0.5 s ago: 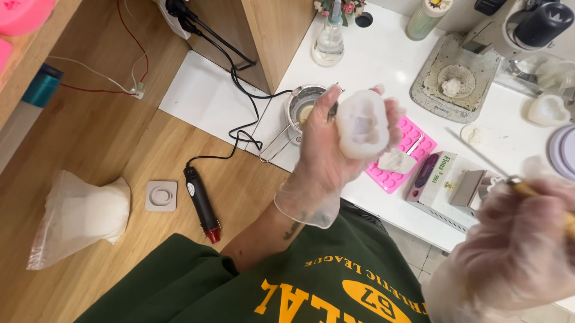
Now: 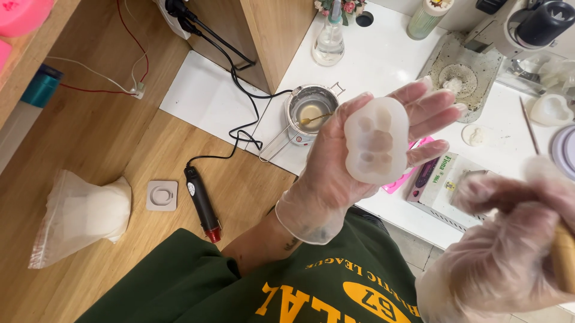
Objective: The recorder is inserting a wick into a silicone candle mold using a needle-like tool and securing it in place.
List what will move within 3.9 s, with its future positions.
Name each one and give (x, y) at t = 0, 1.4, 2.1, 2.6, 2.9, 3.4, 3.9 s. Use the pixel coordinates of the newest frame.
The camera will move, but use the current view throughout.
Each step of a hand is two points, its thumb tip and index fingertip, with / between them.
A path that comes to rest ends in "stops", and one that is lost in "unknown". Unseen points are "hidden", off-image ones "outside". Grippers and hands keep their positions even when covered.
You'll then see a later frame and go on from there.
white silicone candle mold: (376, 141) (429, 117) (464, 62) (476, 54) (482, 56) (480, 52) (484, 56)
wooden-handled needle tool: (548, 193) (571, 143) (561, 155) (542, 141) (524, 133) (519, 115) (513, 109)
left hand: (365, 89)/(426, 85) (462, 160)/(451, 58) (421, 16)/(488, 3) (435, 22)/(500, 7) (438, 19)/(498, 8) (442, 22)/(488, 1) (448, 25)/(495, 3)
right hand: (535, 222)/(541, 193) (563, 163)/(565, 175) (564, 162)/(565, 148) (549, 154)/(570, 149) (536, 142)/(544, 137) (524, 124)/(538, 109) (523, 115)/(534, 106)

